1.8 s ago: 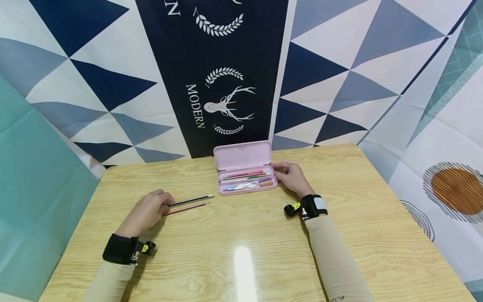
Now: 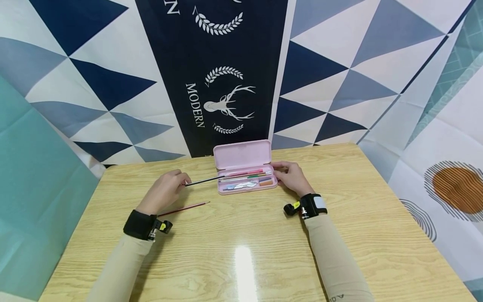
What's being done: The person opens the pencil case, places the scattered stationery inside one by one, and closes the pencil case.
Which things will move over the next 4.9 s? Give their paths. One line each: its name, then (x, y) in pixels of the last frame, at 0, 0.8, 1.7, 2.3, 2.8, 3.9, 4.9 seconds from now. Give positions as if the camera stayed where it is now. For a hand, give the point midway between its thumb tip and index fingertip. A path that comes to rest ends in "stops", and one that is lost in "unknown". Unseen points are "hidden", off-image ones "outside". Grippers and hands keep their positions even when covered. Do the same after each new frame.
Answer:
black pencil: (205, 181) (223, 175) (240, 176) (246, 175) stops
left hand: (194, 185) (210, 179) (228, 177) (234, 177) (237, 178) (240, 179) (237, 176)

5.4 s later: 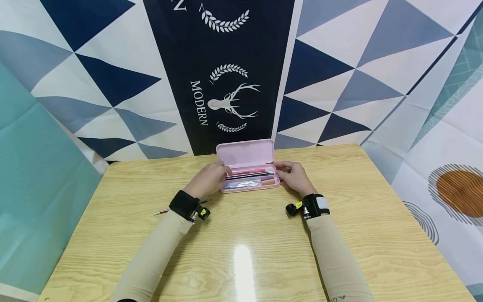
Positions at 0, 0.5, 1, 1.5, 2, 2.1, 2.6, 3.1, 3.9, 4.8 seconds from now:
left hand: (235, 177) (226, 181) (211, 189) (199, 197) (182, 205) (179, 206) (177, 210) (177, 214) (174, 214) (173, 206)

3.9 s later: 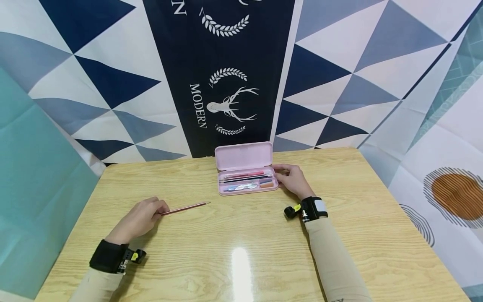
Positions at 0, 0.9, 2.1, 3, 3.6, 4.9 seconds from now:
red pencil: (182, 210) (181, 201) (188, 188) (201, 180) (215, 175) (240, 173)
left hand: (173, 216) (172, 209) (178, 195) (192, 186) (207, 179) (231, 177)

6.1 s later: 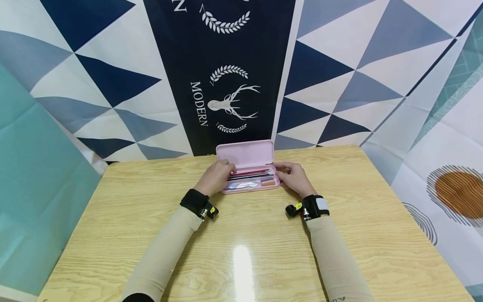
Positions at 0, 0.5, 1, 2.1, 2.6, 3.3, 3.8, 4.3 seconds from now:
left hand: (240, 176) (239, 176) (238, 170) (220, 163) (227, 181) (231, 184) stops
right hand: (283, 168) (283, 168) (283, 168) (282, 168) (282, 168) (282, 166) (285, 146) (277, 142)

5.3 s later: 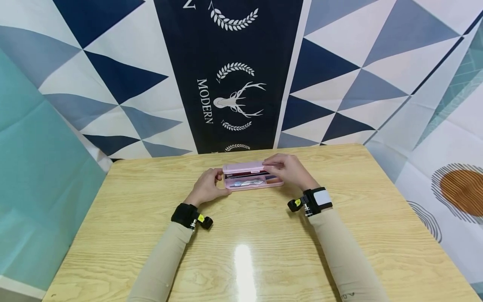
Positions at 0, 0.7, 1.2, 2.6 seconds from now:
right hand: (271, 167) (265, 180) (262, 178) (261, 179)

